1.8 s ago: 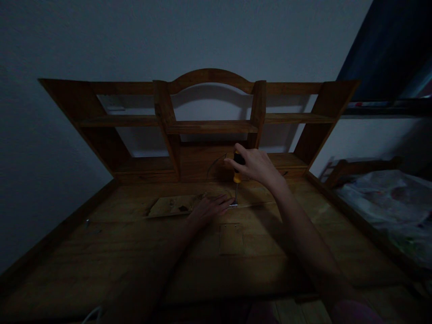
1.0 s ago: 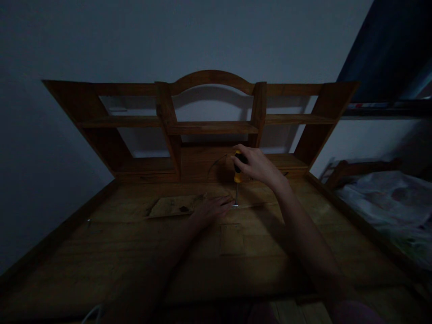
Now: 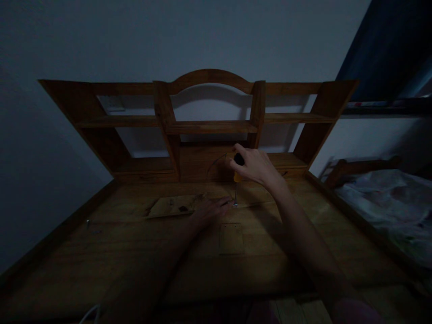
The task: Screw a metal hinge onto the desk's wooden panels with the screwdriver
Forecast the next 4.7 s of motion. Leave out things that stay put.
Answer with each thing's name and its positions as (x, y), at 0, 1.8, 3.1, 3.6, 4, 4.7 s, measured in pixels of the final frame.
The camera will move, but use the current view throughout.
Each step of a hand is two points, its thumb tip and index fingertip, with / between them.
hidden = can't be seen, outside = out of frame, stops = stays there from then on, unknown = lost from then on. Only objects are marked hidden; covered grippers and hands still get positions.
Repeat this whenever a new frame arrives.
yellow and black screwdriver: (237, 176) (259, 181) hidden (298, 215) (319, 219) (300, 236)
small metal hinge: (234, 204) (235, 205) (235, 206) (236, 207) (236, 207) (228, 211)
right hand: (231, 160)/(233, 149) (260, 162)/(257, 144) unknown

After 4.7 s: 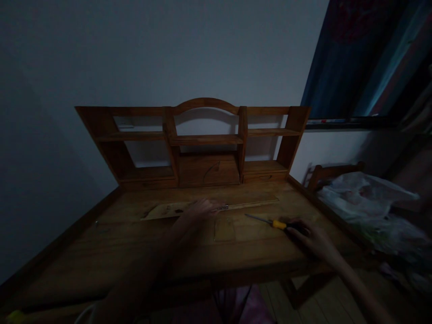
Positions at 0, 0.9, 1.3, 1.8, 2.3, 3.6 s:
small square wooden panel: (224, 229) (223, 229) (223, 229) (221, 226) (219, 226) (224, 218)
right hand: (291, 229)/(289, 223) (230, 240)/(227, 226) (231, 242)/(228, 226) (229, 236)/(225, 229) (225, 232)/(224, 226) (238, 228)/(229, 221)

